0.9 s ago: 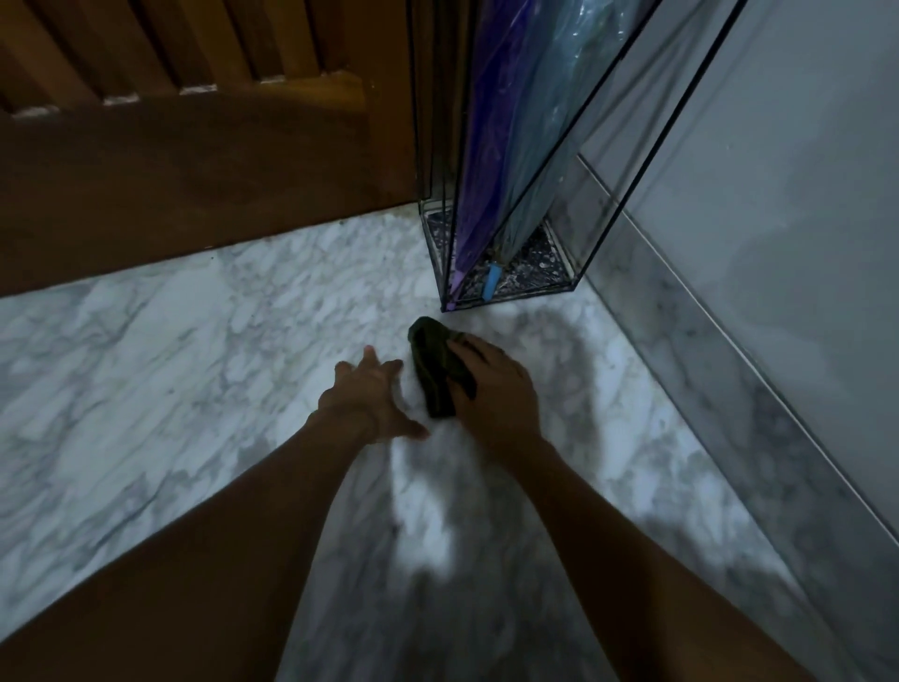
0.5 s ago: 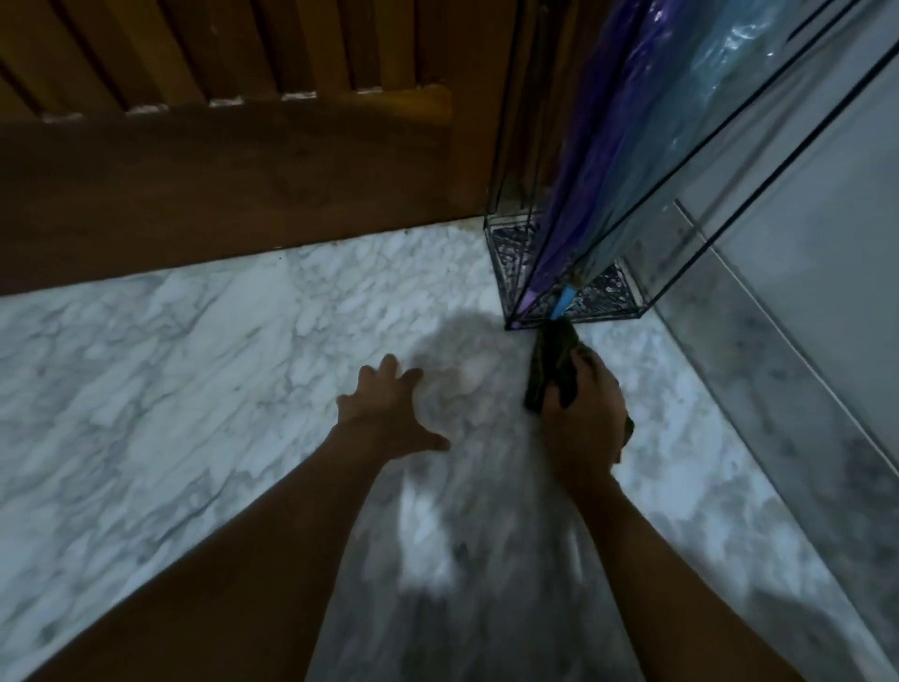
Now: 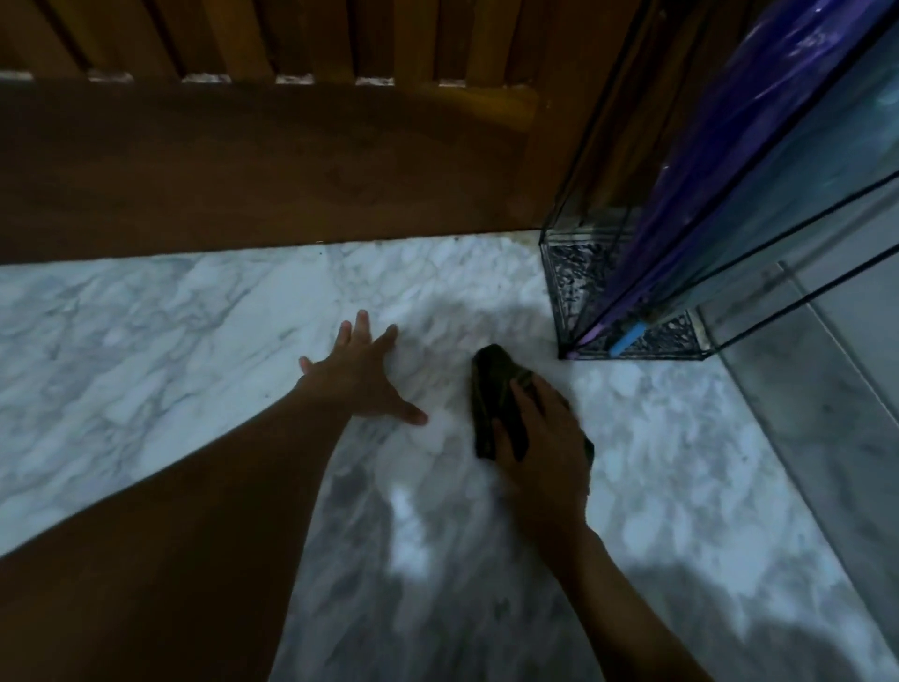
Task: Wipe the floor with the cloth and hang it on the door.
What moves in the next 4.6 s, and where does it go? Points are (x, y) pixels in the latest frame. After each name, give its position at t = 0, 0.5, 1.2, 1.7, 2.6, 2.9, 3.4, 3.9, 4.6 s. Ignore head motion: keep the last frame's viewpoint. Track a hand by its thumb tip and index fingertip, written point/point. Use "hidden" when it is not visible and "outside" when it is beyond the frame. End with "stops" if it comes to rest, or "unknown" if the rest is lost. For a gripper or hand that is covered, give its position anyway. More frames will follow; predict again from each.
green striped cloth: (506, 404) (494, 261) (436, 289) (482, 399) (641, 410) (529, 438) (547, 358) hidden hidden
left hand: (429, 424)/(395, 324) (426, 423)/(396, 321) (424, 421)/(397, 321) (422, 419)/(409, 344) (566, 498)/(522, 389) (545, 497)/(514, 432) (562, 327)/(558, 308) unknown
right hand: (500, 423)/(517, 386) (496, 279)/(510, 244) (441, 294)/(442, 261) (497, 409)/(494, 379) (666, 438)/(677, 402) (550, 484)/(553, 429) (581, 357)/(581, 331) unknown

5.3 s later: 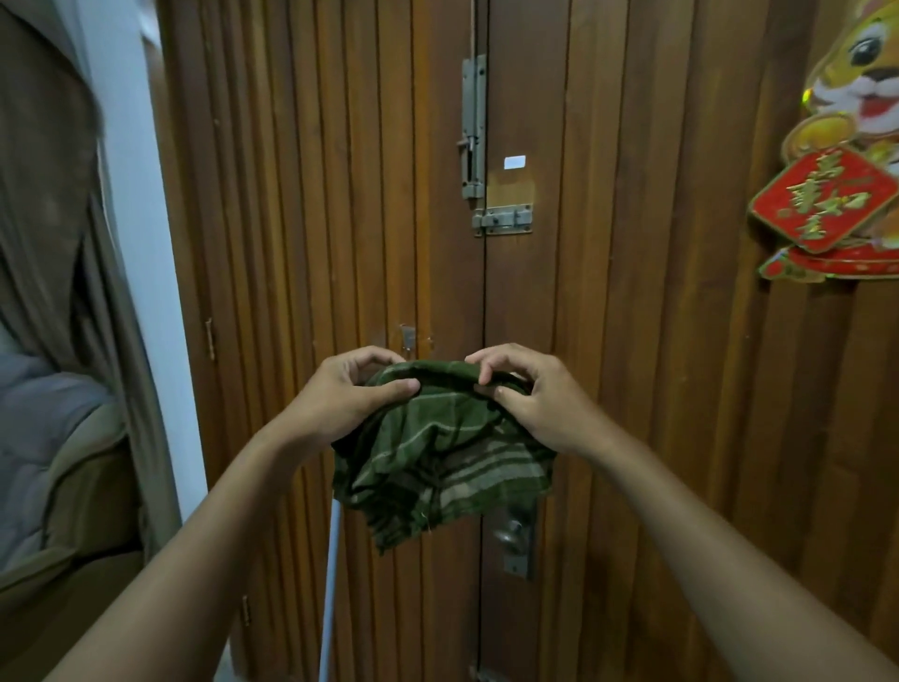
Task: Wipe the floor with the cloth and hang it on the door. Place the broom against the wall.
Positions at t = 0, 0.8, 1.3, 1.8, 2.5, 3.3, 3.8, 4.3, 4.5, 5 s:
green striped cloth: (440, 447) (392, 369) (398, 382) (397, 397) (398, 389) (398, 389) (398, 389) hidden hidden hidden
broom with grey handle and orange head: (330, 605) (330, 605) (330, 605) (330, 605) (330, 605) (280, 509) (329, 590) outside outside hidden
left hand: (418, 383)/(415, 372) (386, 330)/(379, 329) (389, 363)/(394, 349) (393, 357)/(405, 353) (327, 440)/(328, 434) (339, 484)/(347, 475) (399, 494)/(421, 471) outside unknown
right hand: (487, 386)/(482, 389) (416, 336)/(408, 321) (408, 356)/(415, 351) (409, 363)/(413, 353) (346, 499)/(363, 491) (333, 527)/(341, 532) (372, 594)/(395, 572) outside outside unknown

